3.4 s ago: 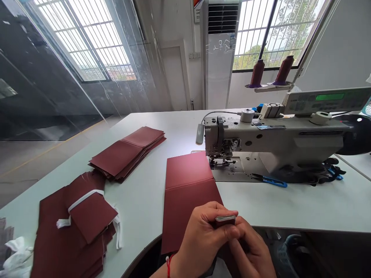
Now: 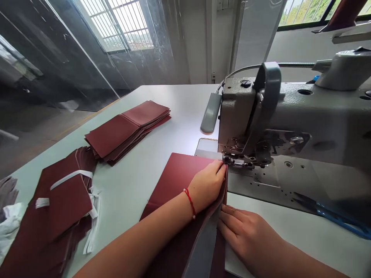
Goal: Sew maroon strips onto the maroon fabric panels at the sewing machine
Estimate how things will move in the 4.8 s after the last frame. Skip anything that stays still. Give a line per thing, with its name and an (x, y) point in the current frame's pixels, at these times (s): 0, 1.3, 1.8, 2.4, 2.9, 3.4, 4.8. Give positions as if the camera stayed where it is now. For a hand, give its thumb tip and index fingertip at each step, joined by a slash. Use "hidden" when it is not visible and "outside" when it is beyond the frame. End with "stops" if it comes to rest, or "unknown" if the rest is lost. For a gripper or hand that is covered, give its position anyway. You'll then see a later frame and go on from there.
maroon fabric panel: (183, 212) (184, 205) (186, 204) (187, 221) (194, 235) (204, 228) (205, 223)
maroon strip with gray backing: (209, 232) (211, 218) (211, 218) (211, 237) (218, 247) (221, 242) (222, 241)
left hand: (223, 174)/(228, 169) (221, 174)/(227, 168) (221, 174)/(226, 166) (209, 215)/(226, 212) (216, 236)/(231, 234) (213, 238)/(231, 233) (209, 249)/(230, 242)
right hand: (228, 232)/(215, 231) (225, 227)/(217, 230) (224, 227)/(219, 231) (229, 270)/(213, 248) (235, 277)/(216, 257) (235, 275)/(218, 254) outside

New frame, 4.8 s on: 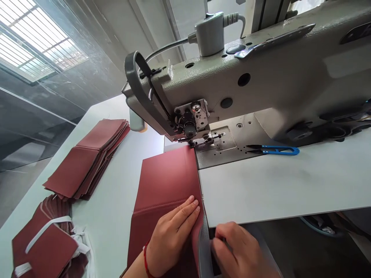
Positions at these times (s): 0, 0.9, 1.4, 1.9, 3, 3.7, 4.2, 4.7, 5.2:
maroon fabric panel: (165, 207) (166, 207) (163, 210) (165, 213) (167, 201) (168, 183) (168, 170) (166, 164) (161, 167)
maroon strip with gray backing: (197, 212) (198, 212) (196, 212) (197, 210) (196, 195) (195, 176) (193, 162) (191, 157) (189, 162)
left hand: (187, 223)/(202, 209) (188, 224)/(201, 210) (184, 232)/(201, 216) (189, 182)/(187, 189) (190, 169)/(187, 152) (188, 151)/(187, 144) (185, 140)/(184, 130) unknown
right hand: (217, 239)/(211, 243) (212, 257)/(218, 271) (209, 221)/(194, 211) (209, 222)/(195, 210) (209, 199)/(193, 192) (205, 174)/(191, 171) (202, 163)/(190, 157) (200, 161)/(191, 153) (216, 189)/(198, 187)

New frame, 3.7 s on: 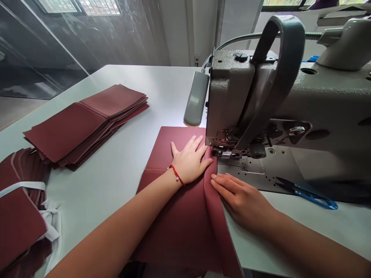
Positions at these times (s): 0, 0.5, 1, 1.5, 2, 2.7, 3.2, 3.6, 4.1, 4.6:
maroon fabric panel: (179, 185) (182, 170) (182, 163) (181, 167) (183, 169) (185, 171) (186, 171) (188, 171) (183, 168) (181, 164)
maroon strip with gray backing: (212, 189) (212, 172) (213, 166) (214, 173) (214, 175) (217, 176) (217, 177) (218, 175) (215, 172) (214, 167)
left hand: (211, 158)/(209, 148) (210, 144)/(210, 132) unknown
right hand: (227, 193)/(210, 182) (224, 177)/(212, 165) (223, 174)/(214, 162) (238, 216)/(217, 205) (232, 229)/(218, 220) (232, 234)/(219, 230) (235, 241)/(218, 232) (229, 243)/(217, 228) (228, 244)/(215, 229) (227, 247)/(214, 233)

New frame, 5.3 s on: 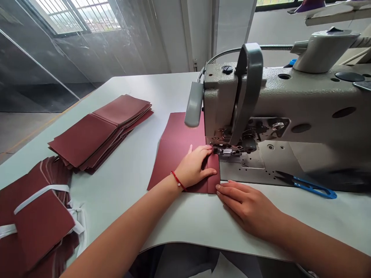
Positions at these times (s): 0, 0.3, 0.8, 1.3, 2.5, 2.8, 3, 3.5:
maroon fabric panel: (183, 151) (182, 142) (182, 138) (181, 139) (183, 133) (182, 138) (182, 139) (183, 128)
maroon strip with gray backing: (213, 153) (213, 146) (211, 142) (212, 143) (209, 150) (207, 150) (206, 150) (207, 138)
left hand: (216, 171)/(214, 152) (215, 161)/(214, 147) (215, 166)/(212, 168) (214, 170)/(210, 174) (212, 153)/(212, 153) (211, 151)/(207, 154) (210, 150)/(203, 156) (213, 151)/(212, 152)
right hand: (228, 201)/(217, 197) (225, 188)/(214, 185) (224, 179)/(213, 174) (224, 182)/(214, 175) (222, 167)/(218, 159) (222, 167)/(219, 160) (222, 166)/(219, 160) (224, 169)/(220, 162)

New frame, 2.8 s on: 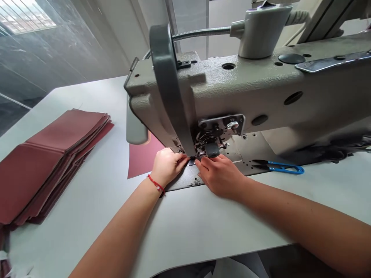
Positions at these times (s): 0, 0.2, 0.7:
maroon fabric panel: (151, 151) (151, 152) (150, 138)
maroon strip with gray backing: (183, 157) (182, 157) (181, 144)

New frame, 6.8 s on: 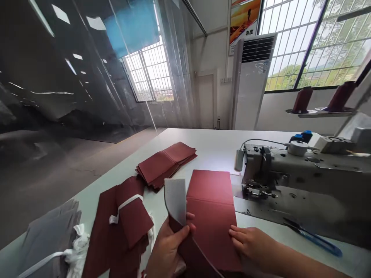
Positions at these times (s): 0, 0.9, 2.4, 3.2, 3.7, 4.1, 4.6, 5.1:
maroon fabric panel: (179, 173) (227, 218) hidden (220, 236) (221, 214) (225, 215) (226, 215) (223, 224)
maroon strip with gray backing: (185, 236) outside hidden (243, 246) (240, 231) (243, 233) (244, 232) (244, 242)
left hand: (192, 226)/(186, 214) outside unknown

